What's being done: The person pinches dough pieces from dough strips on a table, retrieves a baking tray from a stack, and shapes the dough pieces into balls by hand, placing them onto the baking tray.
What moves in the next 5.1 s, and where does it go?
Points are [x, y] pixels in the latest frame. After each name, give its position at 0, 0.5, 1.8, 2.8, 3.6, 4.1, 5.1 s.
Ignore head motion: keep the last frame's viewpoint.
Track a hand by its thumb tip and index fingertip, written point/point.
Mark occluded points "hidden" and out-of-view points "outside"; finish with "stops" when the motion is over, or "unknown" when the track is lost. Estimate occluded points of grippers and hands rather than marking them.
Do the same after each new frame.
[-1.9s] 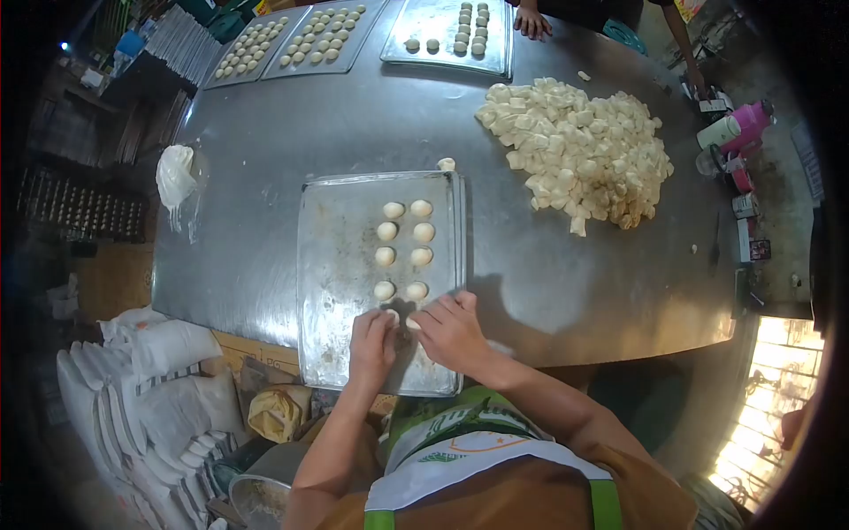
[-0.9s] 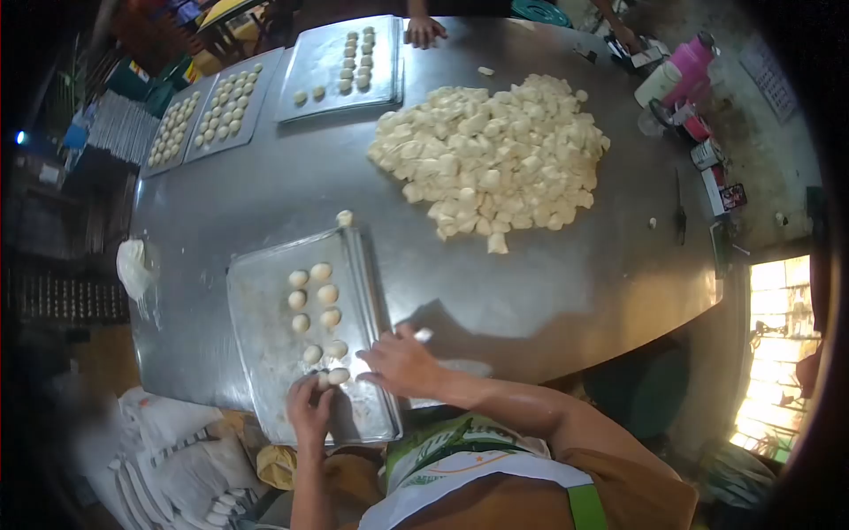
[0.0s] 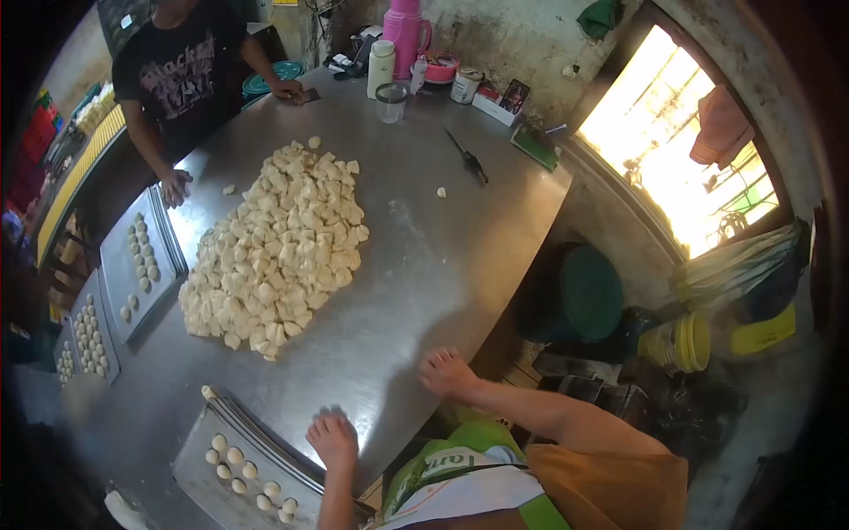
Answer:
small dough ball: hidden hidden hidden hidden [257, 346] [354, 409] hidden
small dough ball: hidden hidden hidden hidden [374, 334] [373, 414] hidden
left hand: [338, 419]/[334, 416] [331, 411]/[325, 402] [307, 529]/[292, 525] outside/[289, 526] [262, 340]/[248, 329] [353, 408]/[350, 392] [311, 355]/[302, 345]
right hand: [425, 376]/[426, 367] [400, 360]/[392, 356] [316, 519]/[306, 517] [312, 508]/[303, 504] [374, 339]/[376, 333] [371, 410]/[366, 397] [333, 335]/[328, 329]

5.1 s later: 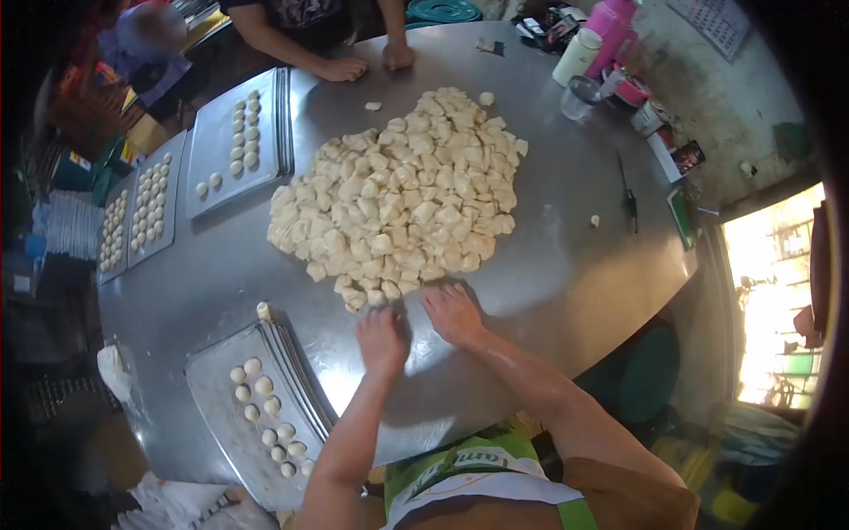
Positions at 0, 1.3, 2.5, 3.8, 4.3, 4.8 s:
small dough ball: hidden hidden hidden [454, 330] [226, 409] [227, 410]
left hand: [397, 325]/[392, 311] [217, 399]/[205, 388] [388, 376]/[387, 361] [398, 346]/[394, 338] [217, 424]/[205, 416] [235, 396]/[219, 384]
right hand: [431, 316]/[427, 306] [228, 386]/[226, 382] [484, 372]/[490, 367] [446, 332]/[446, 317] [230, 417]/[222, 413] [285, 305]/[273, 301]

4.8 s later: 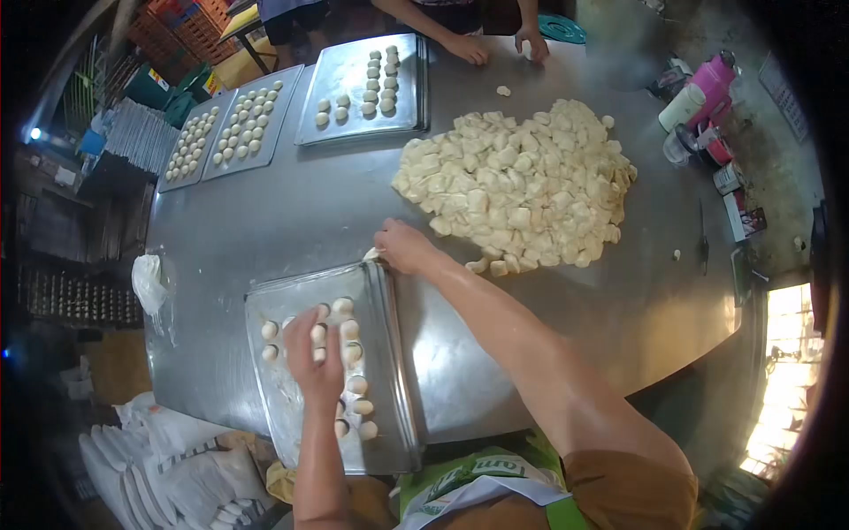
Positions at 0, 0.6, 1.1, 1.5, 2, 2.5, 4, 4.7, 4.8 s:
left hand: [332, 329]/[320, 310] [474, 330]/[467, 336] [498, 350]/[503, 332] [481, 319]/[480, 306] [504, 302]/[503, 290] [511, 293]/[507, 282] [415, 520]/[412, 511] [498, 374]/[500, 362] [504, 346]/[505, 330]
right hand: [393, 254]/[381, 246] [587, 390]/[593, 377] [548, 324]/[550, 320] [571, 330]/[572, 322] [529, 307]/[529, 303] [527, 293]/[527, 289] [458, 449]/[464, 434] [576, 363]/[578, 361] [577, 327]/[579, 324]

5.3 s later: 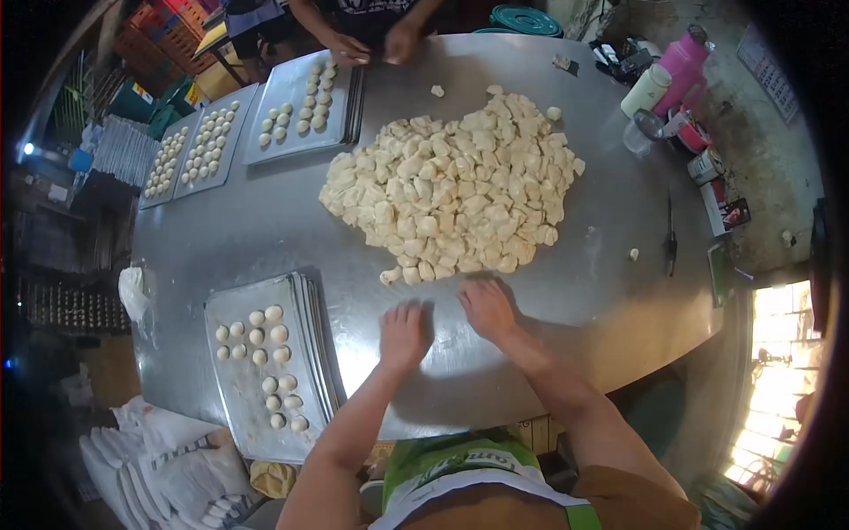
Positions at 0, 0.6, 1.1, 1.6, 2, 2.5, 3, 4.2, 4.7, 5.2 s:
left hand: [423, 332]/[423, 317] [420, 328]/[419, 320] [229, 384]/[220, 374] [231, 375]/[223, 366] [308, 339]/[301, 327] [396, 373]/[395, 367] [414, 339]/[413, 332] [403, 371]/[399, 364] [431, 332]/[430, 321] [429, 319]/[429, 308]
right hand: [461, 306]/[463, 299] [442, 311]/[444, 302] [246, 386]/[238, 375] [241, 354]/[241, 350] [396, 278]/[400, 268] [489, 402]/[496, 398] [481, 327]/[488, 325] [527, 352]/[538, 341] [473, 307]/[472, 302] [449, 312]/[448, 303]

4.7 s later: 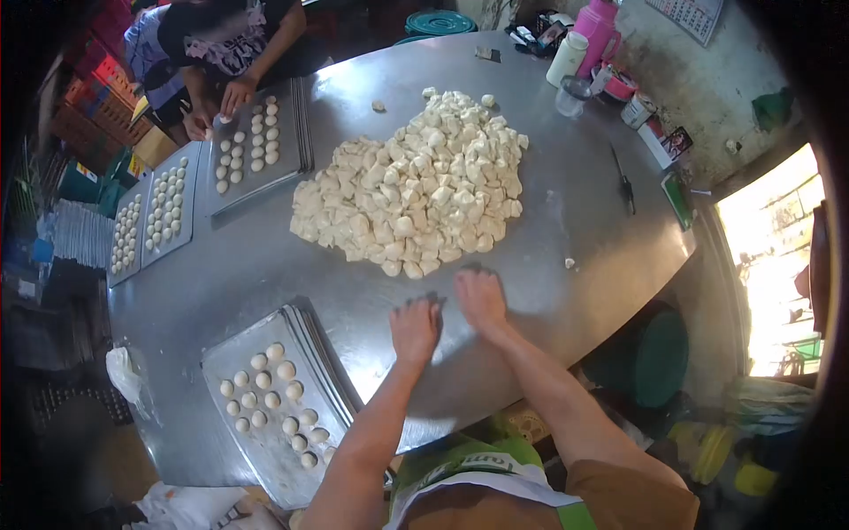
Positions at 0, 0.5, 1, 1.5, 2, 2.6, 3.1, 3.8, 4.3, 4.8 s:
small dough ball: hidden hidden hidden hidden [271, 446] [255, 441] stops
small dough ball: hidden hidden hidden hidden hidden hidden [379, 195] [415, 372] hidden hidden
left hand: [432, 326]/[429, 316] [427, 314]/[424, 304] [419, 325]/[414, 317] [405, 306]/[400, 303] [269, 456]/[259, 449] [264, 437]/[243, 429] [369, 205]/[370, 190] [428, 366]/[419, 347] [419, 323]/[413, 311] [419, 299]/[415, 287]
right hand: [465, 291]/[462, 286] [444, 303]/[440, 294] [439, 307]/[430, 294] [432, 293]/[435, 284] [294, 442]/[283, 434] [393, 326]/[397, 321] [449, 248]/[452, 235] [435, 348]/[437, 332] [476, 304]/[478, 298] [445, 283]/[444, 274]

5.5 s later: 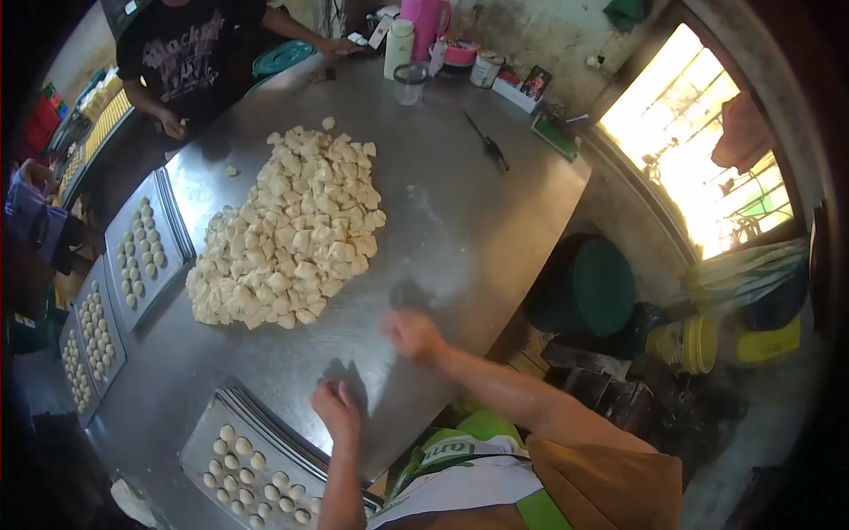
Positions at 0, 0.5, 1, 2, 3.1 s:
small dough ball: hidden hidden hidden outside [256, 526]
small dough ball: hidden hidden hidden outside [266, 519]
left hand: [346, 390]/[340, 383] [348, 366]/[342, 357] [339, 367]/[332, 358] outside [275, 327]/[269, 320]
right hand: [394, 331]/[393, 325] [357, 328]/[352, 320] [349, 344]/[334, 332] [286, 519]/[274, 517] [410, 370]/[411, 361]

